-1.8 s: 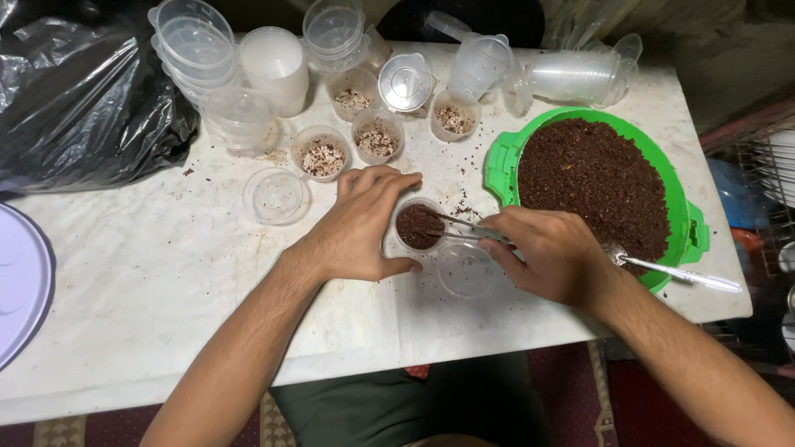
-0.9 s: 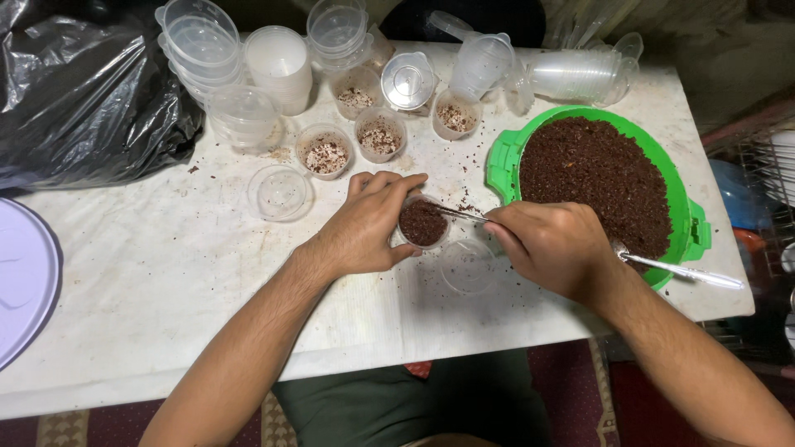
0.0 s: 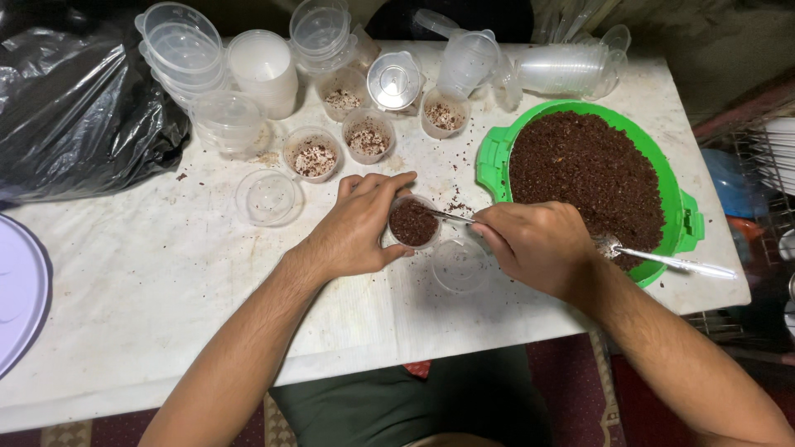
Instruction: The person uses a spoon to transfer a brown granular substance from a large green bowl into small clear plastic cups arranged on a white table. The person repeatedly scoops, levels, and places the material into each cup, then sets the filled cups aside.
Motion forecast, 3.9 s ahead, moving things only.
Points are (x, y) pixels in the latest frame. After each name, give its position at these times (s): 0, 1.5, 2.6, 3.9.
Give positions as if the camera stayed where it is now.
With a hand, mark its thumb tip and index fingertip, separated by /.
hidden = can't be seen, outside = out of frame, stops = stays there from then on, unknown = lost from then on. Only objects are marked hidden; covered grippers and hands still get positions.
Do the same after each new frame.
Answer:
metal tongs: (456, 219) (462, 218) (446, 226) (453, 244)
left hand: (405, 252)/(414, 177) (422, 257)/(400, 176) (415, 259)/(404, 209) (419, 259)/(416, 198)
right hand: (479, 225)/(481, 229) (502, 226)/(518, 252) (474, 227)/(492, 249) (483, 249)/(501, 260)

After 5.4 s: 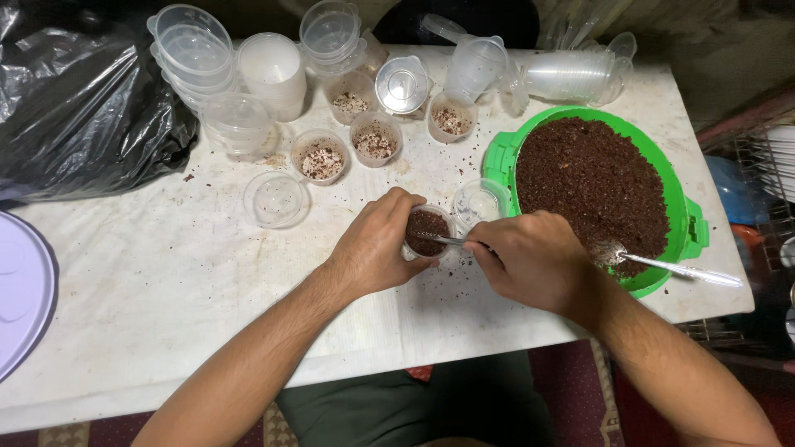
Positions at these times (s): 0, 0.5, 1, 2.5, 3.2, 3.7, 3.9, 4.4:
metal tongs: (450, 241) (457, 235) (468, 226) (605, 233) (609, 266) (618, 255) (611, 260) (594, 254)
left hand: (425, 264)/(423, 204) (429, 265)/(421, 205) (427, 259)/(426, 201) (492, 257)/(488, 207) (563, 248)/(583, 250) (566, 251)/(581, 254) (562, 251)/(581, 254) (558, 246)/(579, 251)
right hand: (476, 240)/(492, 256) (485, 240)/(495, 253) (498, 233)/(504, 241) (626, 248)/(622, 242) (627, 281)/(627, 270) (642, 269)/(633, 263) (637, 270)/(628, 270) (609, 263)/(601, 263)

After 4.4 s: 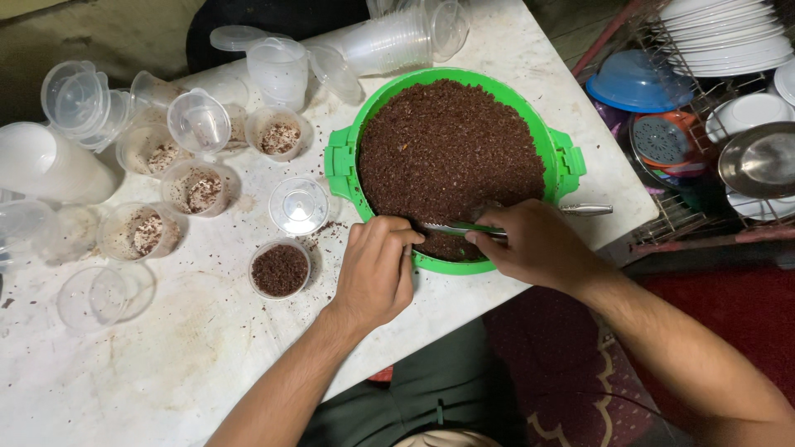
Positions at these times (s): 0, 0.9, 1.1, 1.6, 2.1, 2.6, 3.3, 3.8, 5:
metal tongs: (462, 228) (478, 210) (485, 202) (421, 233) (319, 249) (315, 262) (329, 275) (331, 274) (255, 216)
left hand: (401, 244)/(422, 242) (383, 208)/(390, 189) (372, 186)/(393, 164) (337, 214)/(382, 182) (140, 274)/(183, 233) (277, 315)/(242, 244) (292, 303)/(254, 243) (293, 304)/(255, 244) (286, 300)/(235, 246)
right hand: (476, 234)/(474, 233) (512, 214)/(504, 224) (527, 215)/(514, 223) (456, 239)/(446, 247) (350, 249)/(341, 259) (330, 270)/(335, 263) (338, 287)/(336, 271) (339, 286)/(338, 271) (285, 226)/(266, 216)

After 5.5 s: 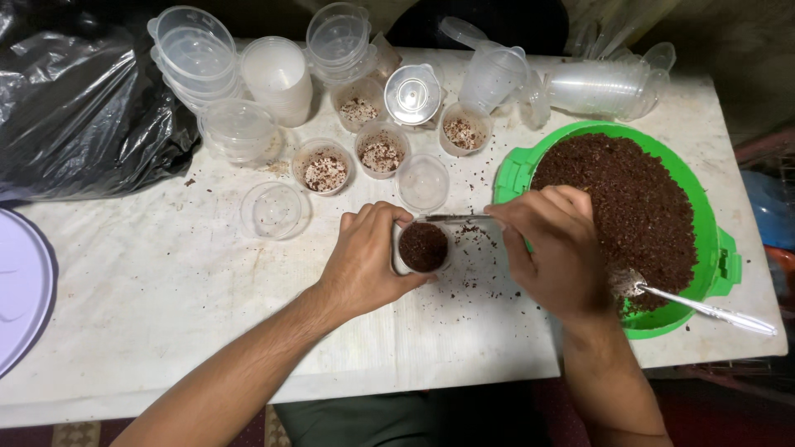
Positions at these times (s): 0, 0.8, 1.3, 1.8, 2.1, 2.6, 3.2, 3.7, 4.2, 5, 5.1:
metal tongs: (462, 219) (469, 226) (458, 223) (452, 231) (456, 229) (463, 231) (476, 237) (473, 239) (463, 222) (466, 238) (468, 241)
left hand: (422, 277)/(407, 221) (429, 280)/(407, 224) (429, 277)/(410, 223) (428, 276)/(413, 223) (426, 278)/(415, 224) (416, 279)/(425, 221) (409, 276)/(425, 217) (415, 275)/(421, 206) stops
right hand: (503, 218)/(487, 218) (504, 225)/(490, 225) (492, 221)/(486, 224) (478, 228)/(472, 231) (482, 226)/(475, 228) (495, 226)/(484, 232) (515, 230)/(512, 245) (512, 224)/(508, 238) (512, 214)/(500, 218) (509, 230)/(504, 241) (516, 233)/(511, 245)

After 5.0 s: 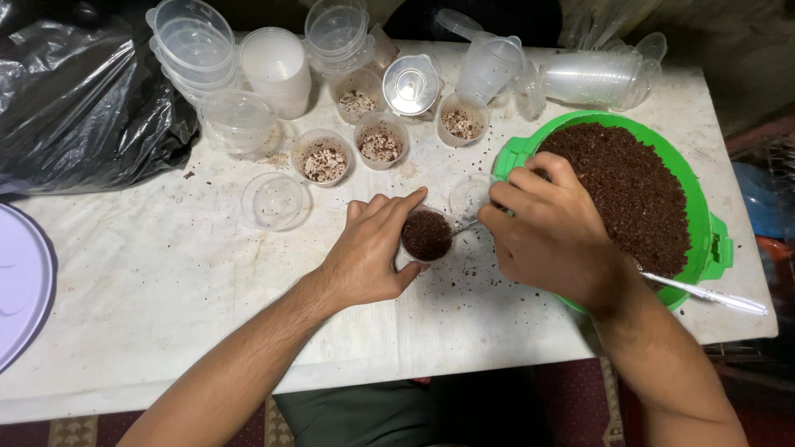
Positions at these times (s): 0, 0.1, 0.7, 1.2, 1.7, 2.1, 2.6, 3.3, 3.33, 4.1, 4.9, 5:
metal tongs: (466, 226) (468, 229) (468, 234) (471, 233) (468, 225) (465, 222) (459, 222) (449, 216) (449, 217) (461, 238) (483, 204) (487, 205)
right hand: (508, 217)/(503, 228) (515, 220)/(511, 232) (515, 215)/(515, 235) (518, 212)/(515, 230) (511, 211)/(505, 220) (510, 207)/(505, 216) (501, 208)/(495, 217) (485, 207)/(480, 210) (488, 206)/(481, 209) (501, 224)/(497, 237) (508, 213)/(501, 203) (510, 217)/(501, 203)

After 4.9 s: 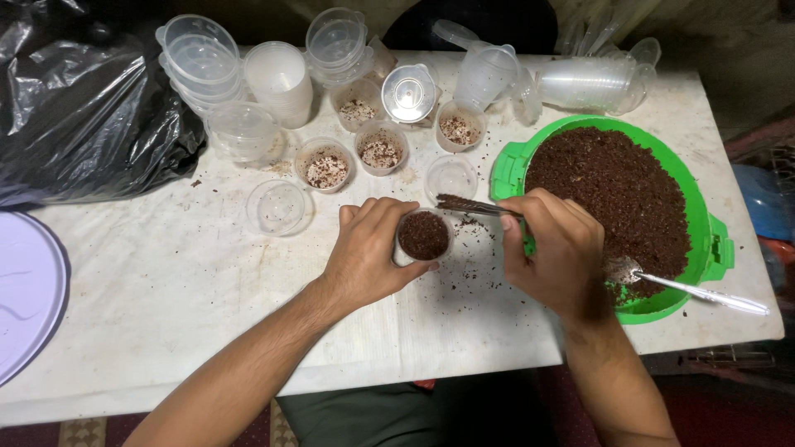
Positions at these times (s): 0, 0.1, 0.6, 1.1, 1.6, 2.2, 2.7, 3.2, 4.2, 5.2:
metal tongs: (479, 206) (483, 208) (458, 230) (462, 233) (466, 232) (466, 229) stops
right hand: (503, 215)/(497, 206) (505, 219)/(497, 205) (480, 234)/(472, 227) (481, 239)/(471, 229) (486, 237)/(473, 228) (486, 235)/(475, 224) stops

